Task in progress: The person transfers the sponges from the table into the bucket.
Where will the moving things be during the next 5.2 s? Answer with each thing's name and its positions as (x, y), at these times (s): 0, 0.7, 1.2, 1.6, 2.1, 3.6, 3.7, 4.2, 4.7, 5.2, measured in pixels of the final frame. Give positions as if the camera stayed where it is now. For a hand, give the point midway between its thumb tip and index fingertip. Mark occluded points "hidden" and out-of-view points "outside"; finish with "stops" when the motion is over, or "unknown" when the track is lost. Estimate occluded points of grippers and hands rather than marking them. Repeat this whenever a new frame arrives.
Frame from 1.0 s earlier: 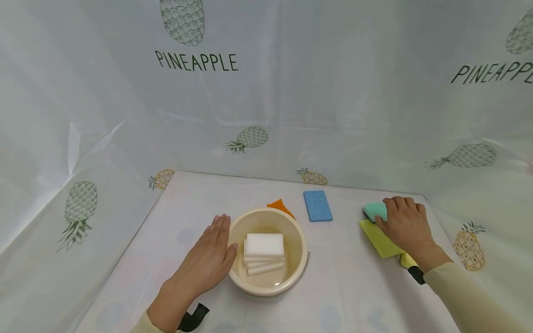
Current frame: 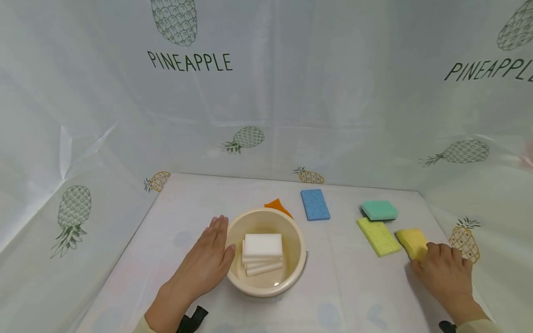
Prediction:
thick yellow wavy sponge: (415, 245) (418, 244) (413, 223) (352, 208) (309, 208) (266, 248) (264, 258) (264, 273) stops
right hand: (431, 259) (436, 259) (429, 237) (372, 218) (329, 212) (280, 253) (280, 255) (281, 254) (296, 238) (338, 221)

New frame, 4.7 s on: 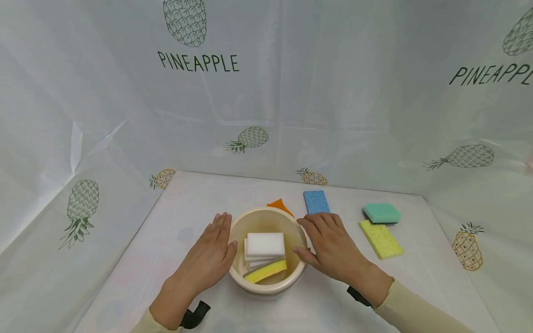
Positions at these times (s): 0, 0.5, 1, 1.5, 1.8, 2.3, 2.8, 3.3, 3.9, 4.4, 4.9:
flat lime-yellow sponge: (381, 239) (381, 239) (381, 239) (379, 238) (380, 238) (379, 238) (386, 237) (386, 236) (346, 222) (308, 213) (277, 223)
right hand: (298, 237) (341, 222) (378, 232) (395, 247) (394, 254) (395, 255) (406, 253) (404, 246) (367, 230) (330, 219) (296, 228)

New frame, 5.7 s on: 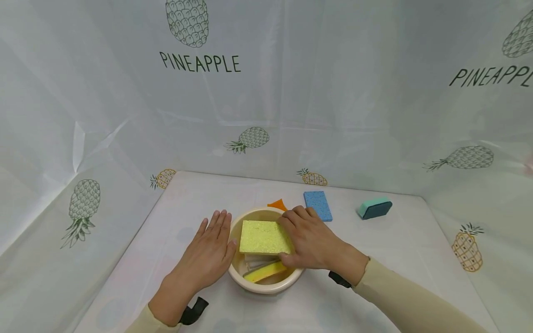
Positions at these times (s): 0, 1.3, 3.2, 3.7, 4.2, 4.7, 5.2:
right hand: (280, 239) (304, 214) (322, 217) (342, 216) stops

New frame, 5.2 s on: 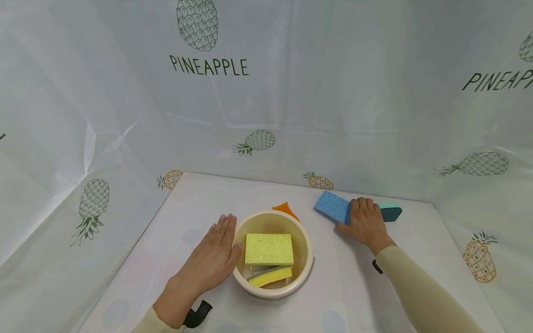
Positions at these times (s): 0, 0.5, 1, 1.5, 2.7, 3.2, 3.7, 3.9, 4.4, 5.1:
flat blue sponge: (334, 207) (335, 205) (327, 200) (308, 201) (271, 238) (268, 247) stops
right hand: (351, 219) (353, 214) (347, 208) (329, 210) (289, 243) (286, 243) (303, 229) (314, 218) (320, 208) (300, 217)

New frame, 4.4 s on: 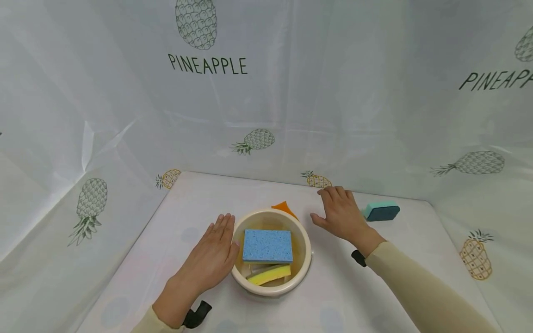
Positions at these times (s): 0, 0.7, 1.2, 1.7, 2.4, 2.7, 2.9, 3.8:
orange wavy sponge: (284, 208) (284, 208) (292, 211) (295, 213) (300, 211) (308, 210) (317, 206) (317, 198)
right hand: (319, 207) (299, 216) (307, 214) (304, 216) (313, 217) (323, 213) (332, 212) (334, 202)

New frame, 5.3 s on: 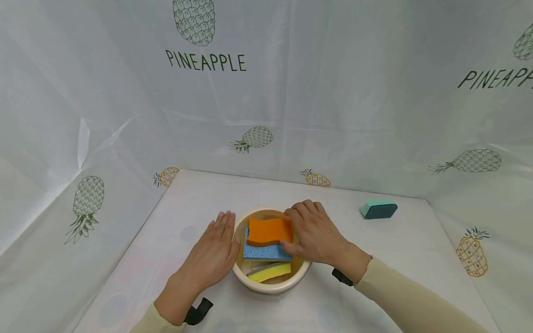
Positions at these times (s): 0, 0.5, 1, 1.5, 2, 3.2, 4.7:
mint green sponge with dark scouring pad: (379, 209) (379, 209) (379, 209) (374, 209) (370, 209) (381, 211) (389, 214)
right hand: (285, 230) (295, 224) (328, 205) (363, 201) (375, 208) (390, 220) (401, 231)

